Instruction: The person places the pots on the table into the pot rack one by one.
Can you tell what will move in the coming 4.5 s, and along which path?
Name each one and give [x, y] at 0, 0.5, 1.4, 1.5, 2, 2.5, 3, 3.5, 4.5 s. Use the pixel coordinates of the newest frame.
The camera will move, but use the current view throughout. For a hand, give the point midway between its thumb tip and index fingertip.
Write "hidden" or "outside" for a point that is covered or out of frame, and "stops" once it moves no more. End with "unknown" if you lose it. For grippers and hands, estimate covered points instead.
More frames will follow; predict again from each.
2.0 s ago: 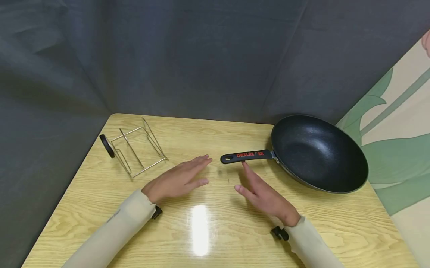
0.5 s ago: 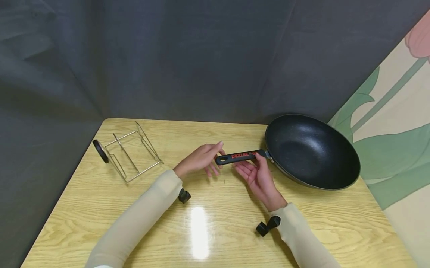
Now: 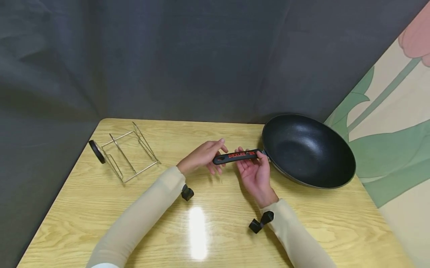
black wok with long handle: [308, 151] [308, 151] [309, 151] [309, 151] [308, 150] [307, 149] [306, 149] [305, 147] [310, 132]
left hand: [231, 145] [236, 144] [249, 150] [249, 150] [244, 160] [246, 170] [246, 175] [246, 181] [247, 185]
right hand: [258, 151] [259, 150] [263, 144] [263, 143] [264, 145] [266, 149] [264, 154] [263, 159] [261, 157]

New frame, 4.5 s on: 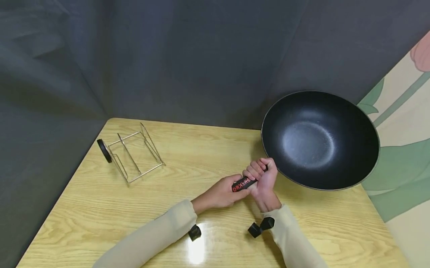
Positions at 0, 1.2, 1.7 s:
black wok with long handle: [318, 141] [322, 103] [313, 88]
right hand: [267, 164] [258, 158] [251, 156]

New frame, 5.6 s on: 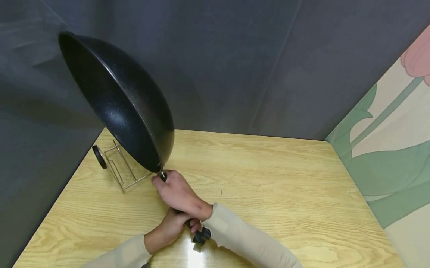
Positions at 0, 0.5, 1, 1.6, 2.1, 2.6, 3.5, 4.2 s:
black wok with long handle: [122, 100] [117, 106] [123, 105] [118, 108] [113, 112] [112, 117] [121, 123] [121, 125]
left hand: [199, 217] [198, 217] [190, 222] [185, 223] [181, 223] [179, 223] [180, 221] [180, 217]
right hand: [162, 184] [162, 186] [154, 190] [152, 192] [152, 190] [149, 192] [152, 190] [153, 188]

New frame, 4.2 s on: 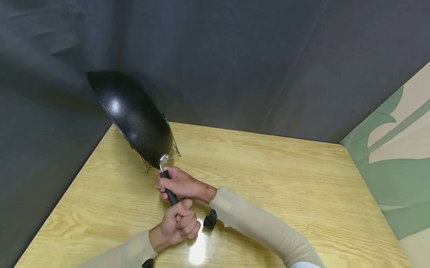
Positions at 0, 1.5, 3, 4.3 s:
left hand: [189, 215] [195, 197] [184, 198] [185, 206]
right hand: [163, 183] [165, 183] [165, 184] [186, 191]

